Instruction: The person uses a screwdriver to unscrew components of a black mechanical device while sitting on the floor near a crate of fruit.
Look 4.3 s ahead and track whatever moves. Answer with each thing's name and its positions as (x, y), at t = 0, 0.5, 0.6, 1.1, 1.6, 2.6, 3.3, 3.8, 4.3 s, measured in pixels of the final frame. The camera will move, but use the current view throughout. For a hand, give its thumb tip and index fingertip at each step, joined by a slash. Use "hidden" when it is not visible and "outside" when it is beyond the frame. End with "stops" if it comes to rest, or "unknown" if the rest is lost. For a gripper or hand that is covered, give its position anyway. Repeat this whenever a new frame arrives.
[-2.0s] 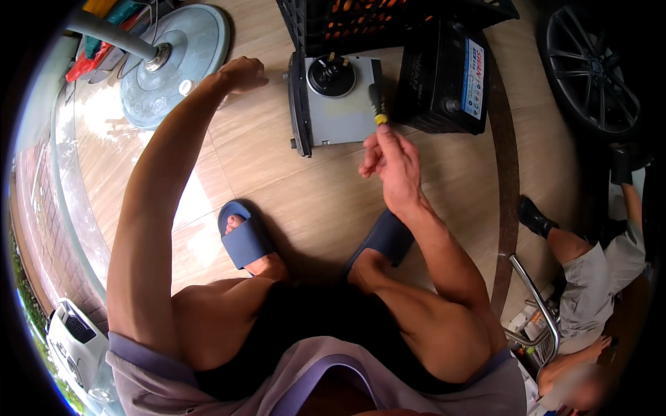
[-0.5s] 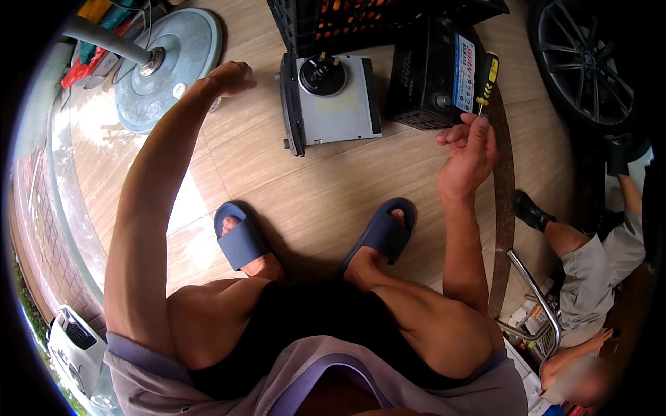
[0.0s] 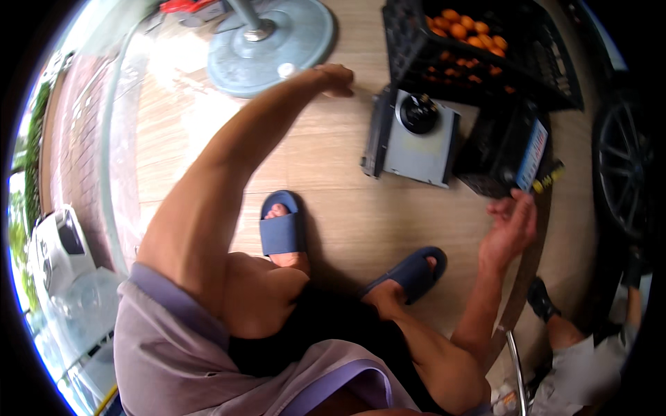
black and yellow screwdriver: (541, 184) (505, 172) (515, 171) (500, 162) (491, 156) (439, 150) (400, 163) (400, 166) (393, 169)
right hand: (525, 195)/(508, 188) (507, 184)/(493, 185) (504, 183)/(490, 184) (499, 176)/(483, 177) (489, 171)/(472, 172) (432, 174)/(419, 180) (406, 191)/(393, 197) (411, 188)/(394, 197) (407, 190)/(389, 201)

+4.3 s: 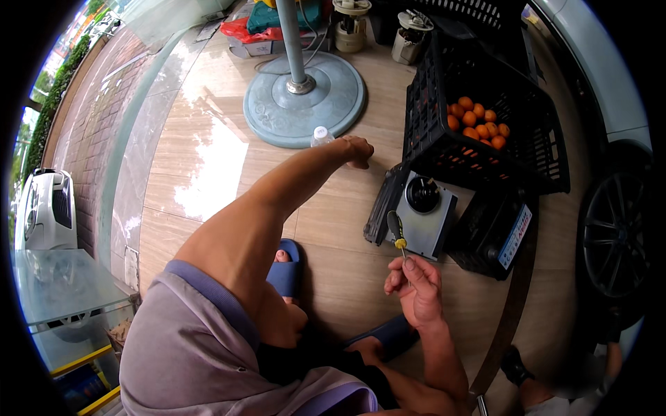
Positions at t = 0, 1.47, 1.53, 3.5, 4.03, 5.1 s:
black and yellow screwdriver: (401, 241) (358, 288) (359, 290) (415, 339) (418, 339) (383, 334)
right hand: (410, 260)/(392, 267) (344, 284)/(347, 282) (344, 287)/(346, 284) (409, 331)/(412, 326) (408, 333)/(415, 329) (387, 336)/(388, 333)

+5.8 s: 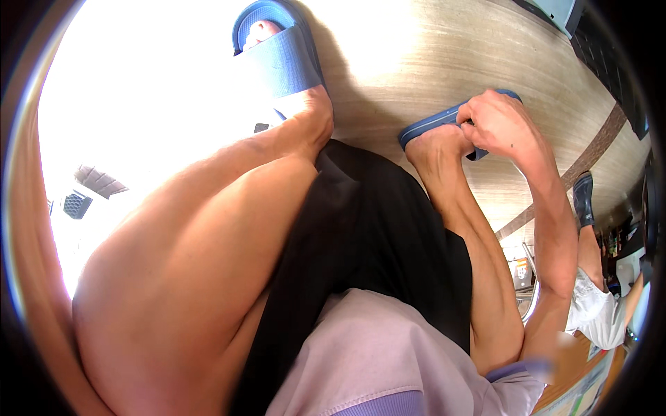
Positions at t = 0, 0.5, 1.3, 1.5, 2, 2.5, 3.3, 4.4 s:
black and yellow screwdriver: (468, 122) (473, 116) (478, 115) (480, 117) (480, 112) (480, 124) (479, 130) (461, 110)
right hand: (476, 125)/(474, 123) (478, 120)/(474, 114) (480, 119)/(475, 116) (481, 120)/(476, 115) (480, 114)/(478, 112) (479, 125)/(478, 123) (477, 133)/(477, 128) (462, 117)/(467, 105)

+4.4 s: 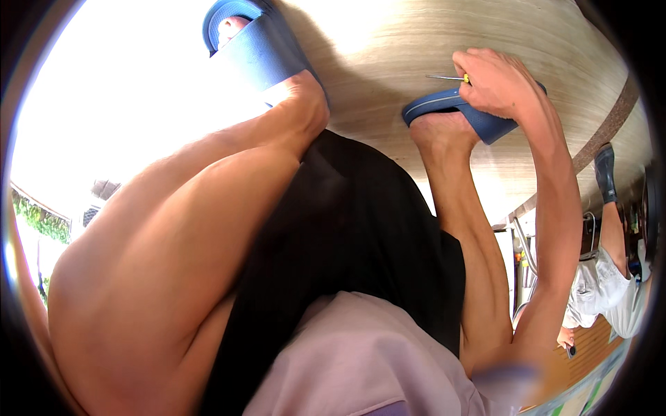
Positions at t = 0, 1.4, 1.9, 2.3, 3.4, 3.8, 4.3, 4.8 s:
black and yellow screwdriver: (466, 79) (455, 70) (452, 72) (458, 69) (455, 66) (513, 57) (539, 51) (591, 133)
right hand: (468, 88)/(471, 73) (464, 83)/(467, 75) (461, 87)/(466, 77) (463, 84)/(470, 77) (467, 79)/(472, 75) (508, 67)/(506, 64) (530, 53)/(524, 44) (580, 124)/(583, 119)

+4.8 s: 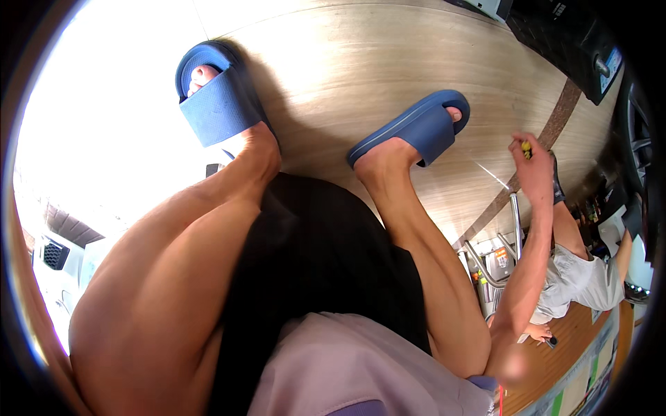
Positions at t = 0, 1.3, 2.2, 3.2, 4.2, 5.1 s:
black and yellow screwdriver: (526, 147) (486, 112) (476, 124) (476, 119) (470, 116) (452, 156)
right hand: (514, 142)/(516, 136) (470, 103)/(469, 103) (461, 119)/(459, 111) (461, 114)/(463, 106) (453, 111)/(457, 107) (432, 147)/(439, 158)

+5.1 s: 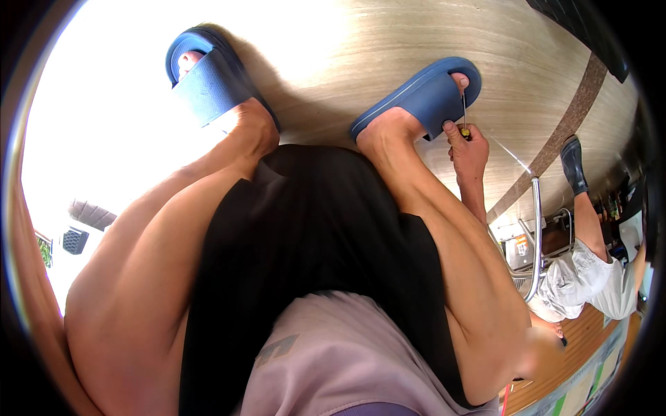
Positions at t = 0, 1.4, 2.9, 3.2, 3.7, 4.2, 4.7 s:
black and yellow screwdriver: (465, 131) (467, 129) (485, 127) (484, 124) (474, 118) (484, 101) (482, 99)
left hand: (261, 128)/(255, 123) (286, 141)/(277, 132) (261, 137)/(250, 129) (266, 97)/(255, 89) unknown
right hand: (442, 120)/(451, 133) (447, 118)/(454, 135) (474, 108)/(466, 126) (474, 107)/(467, 124) (466, 103)/(461, 120) (467, 91)/(468, 84) (465, 91)/(468, 80)

